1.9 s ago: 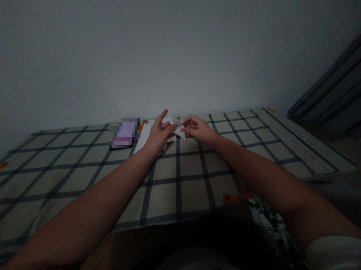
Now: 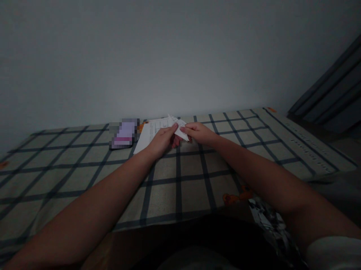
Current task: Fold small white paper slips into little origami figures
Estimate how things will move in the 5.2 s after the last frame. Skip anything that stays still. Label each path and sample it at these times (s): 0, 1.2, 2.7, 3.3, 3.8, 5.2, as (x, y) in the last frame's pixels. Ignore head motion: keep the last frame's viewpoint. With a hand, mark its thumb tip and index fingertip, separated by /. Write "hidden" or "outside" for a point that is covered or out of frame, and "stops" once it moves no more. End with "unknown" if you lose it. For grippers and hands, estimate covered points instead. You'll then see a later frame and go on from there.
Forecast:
left hand: (179, 124)/(179, 141) (177, 123)/(177, 129) (183, 134)/(187, 132) (183, 131)/(186, 128) (183, 132)/(185, 120) (184, 132)/(187, 128)
right hand: (180, 128)/(187, 138) (182, 128)/(182, 124) (184, 129)/(184, 131) (185, 123)/(187, 119) (183, 126)/(184, 129) (185, 124)/(187, 130)

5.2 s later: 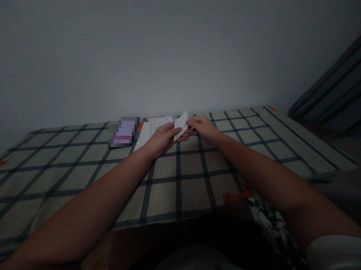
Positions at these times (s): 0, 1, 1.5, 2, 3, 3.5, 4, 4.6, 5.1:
left hand: (184, 130)/(187, 127) (184, 130)/(186, 127) (185, 131)/(188, 127) (186, 135)/(189, 125) (186, 133)/(188, 127) (184, 129)/(184, 128) (176, 123)/(175, 122) (177, 123)/(175, 121) (180, 126)/(180, 125)
right hand: (185, 122)/(187, 129) (185, 121)/(188, 127) (185, 121)/(188, 127) (185, 121)/(188, 126) (186, 120)/(190, 127) (183, 127)/(187, 132) (181, 134)/(187, 139) stops

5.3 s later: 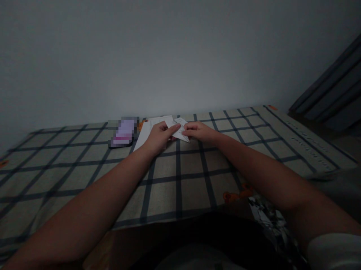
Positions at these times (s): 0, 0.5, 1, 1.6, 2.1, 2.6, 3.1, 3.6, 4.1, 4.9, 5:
left hand: (180, 126)/(180, 129) (179, 124)/(176, 132) (181, 124)/(179, 132) (180, 126)/(180, 133) (179, 124)/(177, 136) (180, 124)/(178, 136) (177, 121)/(178, 124) (181, 125)/(181, 123) (181, 125)/(182, 124) (180, 126)/(177, 118) (180, 126)/(178, 117)
right hand: (182, 134)/(187, 138) (180, 129)/(186, 136) (180, 127)/(184, 136) (180, 129)/(187, 139) (180, 130)/(188, 139) (181, 129)/(187, 137) (183, 125)/(186, 122) (180, 134)/(180, 130) (181, 134)/(182, 132) (181, 132)/(182, 131) (182, 130)/(182, 131)

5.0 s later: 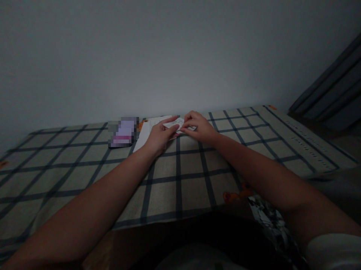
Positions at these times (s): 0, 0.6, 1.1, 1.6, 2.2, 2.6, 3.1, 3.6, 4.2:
left hand: (180, 126)/(178, 117) (182, 133)/(180, 117) (179, 131)/(176, 116) (179, 127)/(170, 112) (177, 125)/(169, 111) (177, 125)/(167, 109) (177, 124)/(166, 108) (177, 125)/(161, 106) (177, 124)/(159, 105)
right hand: (182, 130)/(182, 131) (183, 127)/(184, 127) (182, 127)/(184, 126) (182, 127)/(183, 125) (182, 123)/(184, 123) (181, 127)/(183, 131) stops

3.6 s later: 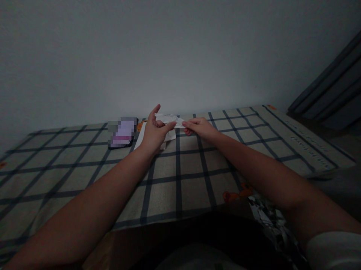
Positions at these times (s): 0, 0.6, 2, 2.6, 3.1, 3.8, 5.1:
small folded white paper figure: (173, 121) (173, 120) (175, 124) (175, 121) (176, 123) stops
left hand: (177, 125)/(161, 106) (177, 124)/(159, 105) (177, 123)/(160, 104) (178, 124)/(161, 110) (179, 126)/(171, 113) (181, 126)/(181, 127) (177, 127)/(177, 121)
right hand: (181, 124)/(184, 130) (180, 126)/(183, 131) (181, 129)/(187, 136) (183, 126)/(187, 127) (179, 132)/(181, 130) (181, 123)/(183, 126) (182, 131)/(178, 127)

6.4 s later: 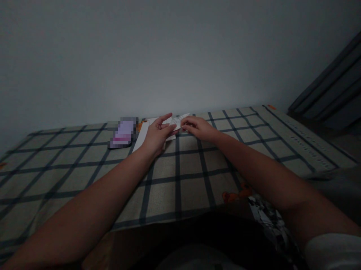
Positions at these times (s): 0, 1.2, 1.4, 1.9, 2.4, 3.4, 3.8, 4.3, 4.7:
right hand: (183, 128)/(181, 129) (182, 125)/(183, 126) (182, 125)/(184, 123) (180, 125)/(182, 129) (181, 126)/(184, 130) (182, 125)/(185, 129) (183, 124)/(185, 128) (183, 122)/(186, 126) (185, 121)/(188, 125)

